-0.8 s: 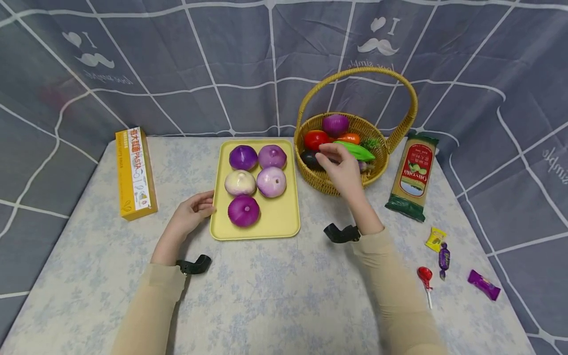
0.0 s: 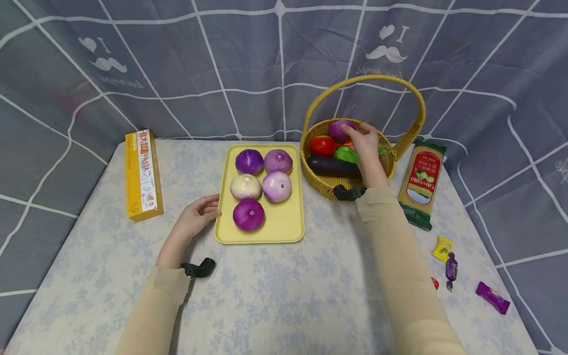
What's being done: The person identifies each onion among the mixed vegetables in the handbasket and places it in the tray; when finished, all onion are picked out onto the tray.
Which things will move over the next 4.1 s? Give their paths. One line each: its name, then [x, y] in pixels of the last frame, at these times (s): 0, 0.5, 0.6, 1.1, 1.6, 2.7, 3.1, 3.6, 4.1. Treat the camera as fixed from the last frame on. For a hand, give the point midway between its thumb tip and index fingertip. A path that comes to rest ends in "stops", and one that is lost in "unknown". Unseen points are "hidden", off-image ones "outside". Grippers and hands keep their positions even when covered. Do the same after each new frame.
purple onion: [342, 130] [341, 131] [341, 130] [342, 131] [340, 133] [341, 144] [322, 165] [303, 187] [290, 204]
right hand: [351, 123] [348, 126] [348, 126] [344, 127] [340, 128] [345, 142] [325, 162] [303, 185] [288, 205]

